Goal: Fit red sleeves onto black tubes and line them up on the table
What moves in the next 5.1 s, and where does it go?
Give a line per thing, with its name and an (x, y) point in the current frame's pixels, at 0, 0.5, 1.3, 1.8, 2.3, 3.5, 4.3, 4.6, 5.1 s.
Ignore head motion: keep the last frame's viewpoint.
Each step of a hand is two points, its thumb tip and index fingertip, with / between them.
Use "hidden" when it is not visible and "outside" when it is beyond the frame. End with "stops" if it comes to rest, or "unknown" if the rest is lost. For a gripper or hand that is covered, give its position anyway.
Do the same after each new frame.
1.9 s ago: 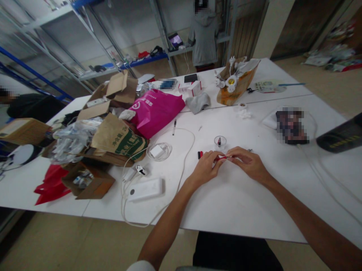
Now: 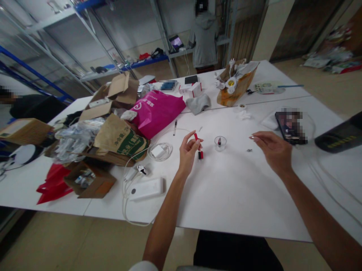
red sleeve: (196, 137) (203, 145) (205, 154) stops
small metal tip: (251, 137) (256, 143) (251, 150) stops
left hand: (201, 141)/(196, 132) (209, 152)/(204, 143) (210, 162)/(206, 152) (208, 163)/(206, 153) (207, 163)/(206, 153) (199, 145)/(198, 147) (189, 143)/(186, 141) (190, 141)/(187, 141) (189, 140)/(187, 141)
right hand: (253, 139)/(254, 137) (258, 147)/(256, 145) (252, 152)/(253, 151) (252, 152)/(253, 151) (252, 152)/(252, 151) (264, 142)/(267, 142) (267, 144)/(270, 142) (257, 139)/(260, 137) (223, 134)/(222, 135)

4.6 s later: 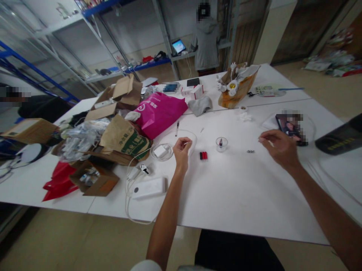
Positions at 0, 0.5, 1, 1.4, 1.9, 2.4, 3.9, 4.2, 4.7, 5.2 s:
red sleeve: (221, 143) (221, 143) (221, 143) (221, 143) (221, 141) (229, 129) (227, 154) (228, 154) (225, 156) (222, 156)
small metal tip: hidden hidden hidden hidden hidden (233, 124) (234, 154) (234, 155) (231, 156) (229, 156)
left hand: (192, 141)/(190, 141) (191, 140)/(190, 141) (193, 141)/(191, 141) (193, 141)/(191, 141) (194, 140)/(192, 141) (196, 140)/(194, 141) (226, 158)/(224, 156) (224, 156)/(222, 158) (227, 159)/(225, 153) (226, 158)/(228, 156)
right hand: (259, 140)/(261, 138) (224, 135)/(224, 135) (223, 138)/(222, 138) (222, 139)/(221, 140) (223, 137)/(222, 139) (234, 126)/(233, 126) (235, 154)/(234, 154) (233, 156)/(233, 154) (231, 157)/(231, 155) (231, 157)/(231, 155)

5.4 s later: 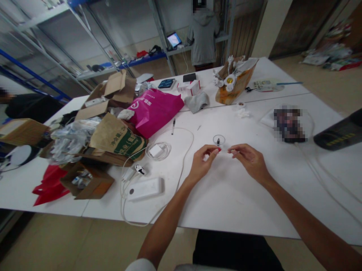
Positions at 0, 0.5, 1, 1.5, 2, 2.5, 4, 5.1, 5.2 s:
red sleeve: (217, 151) (196, 140) (191, 139) (191, 139) (196, 139) (201, 143) (205, 153) stops
small metal tip: (228, 151) (233, 147) (254, 137) (257, 142) (253, 147) stops
left hand: (218, 151)/(219, 149) (195, 139)/(195, 136) (191, 139)/(192, 135) (191, 139)/(189, 134) (199, 142)/(195, 135) (206, 149)/(201, 139) (208, 162)/(207, 150) (209, 160)/(206, 147) (209, 159)/(206, 147)
right hand: (232, 152)/(231, 150) (237, 148)/(238, 146) (257, 138)/(258, 137) (258, 144)/(257, 143) (256, 149)/(253, 148) stops

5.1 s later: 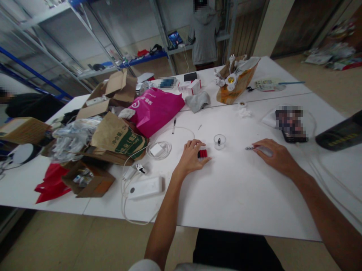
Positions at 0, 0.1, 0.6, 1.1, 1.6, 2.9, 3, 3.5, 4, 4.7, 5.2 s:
black sleeve: (219, 141) (219, 141) (219, 141) (219, 141) (219, 141) (222, 136) (227, 130) (232, 143) (222, 152) stops
small metal tip: hidden hidden hidden hidden hidden (225, 132) (232, 126) (241, 141) (231, 151) stops
left hand: (210, 159)/(207, 147) (210, 158)/(207, 146) (196, 139)/(194, 139) (188, 136)/(184, 137) (186, 141)/(183, 139) (187, 138)/(186, 142) (189, 138)/(188, 142) (208, 147)/(207, 144) (223, 155)/(224, 151) stops
right hand: (255, 149)/(253, 147) (255, 149)/(254, 146) (256, 149)/(255, 146) (263, 143)/(267, 141) (267, 143)/(269, 142) (225, 132)/(225, 133) (233, 129)/(232, 129) (243, 144)/(242, 142) (233, 154)/(232, 152) (231, 154)/(231, 153) (230, 154)/(230, 149)

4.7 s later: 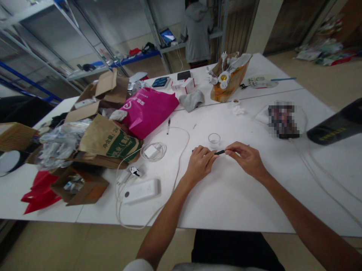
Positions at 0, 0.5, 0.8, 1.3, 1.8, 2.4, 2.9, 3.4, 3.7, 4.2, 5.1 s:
black sleeve: (219, 152) (218, 152) (218, 152) (219, 152) (220, 153) (196, 138) (193, 136) (197, 140) (204, 151) stops
small metal tip: (226, 151) (225, 150) (226, 150) (225, 151) (227, 150) (234, 141) (255, 138) (252, 143) (250, 145) stops
left hand: (217, 157)/(218, 152) (216, 155)/(217, 151) (216, 155)/(217, 151) (215, 156)/(218, 153) (216, 157)/(219, 156) (199, 142)/(199, 143) (196, 141)/(191, 131) (203, 148)/(197, 137) (208, 158)/(205, 147) (206, 161)/(205, 150) (207, 162)/(205, 150)
right hand: (225, 153)/(226, 152) (224, 153)/(225, 148) (224, 153)/(224, 150) (226, 153)/(223, 150) (226, 153)/(228, 148) (236, 144)/(239, 140) (255, 141)/(255, 138) (253, 146)/(252, 145) (252, 146)/(251, 144) stops

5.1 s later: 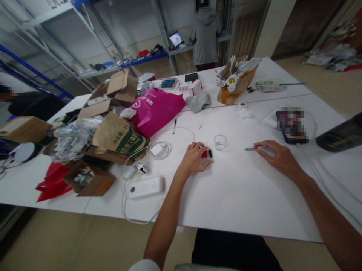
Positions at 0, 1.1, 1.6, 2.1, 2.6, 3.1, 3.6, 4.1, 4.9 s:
left hand: (212, 163)/(211, 150) (210, 162)/(210, 151) (211, 161)/(209, 149) (188, 136)/(187, 136) (187, 138)/(183, 137) (183, 136)/(183, 138) stops
right hand: (257, 150)/(255, 146) (258, 149)/(257, 145) (260, 148)/(259, 144) (270, 142)/(270, 142) (267, 143)/(268, 143) (294, 145)/(299, 138) (297, 150)/(304, 149) (298, 149)/(306, 148) (280, 130)/(293, 118)

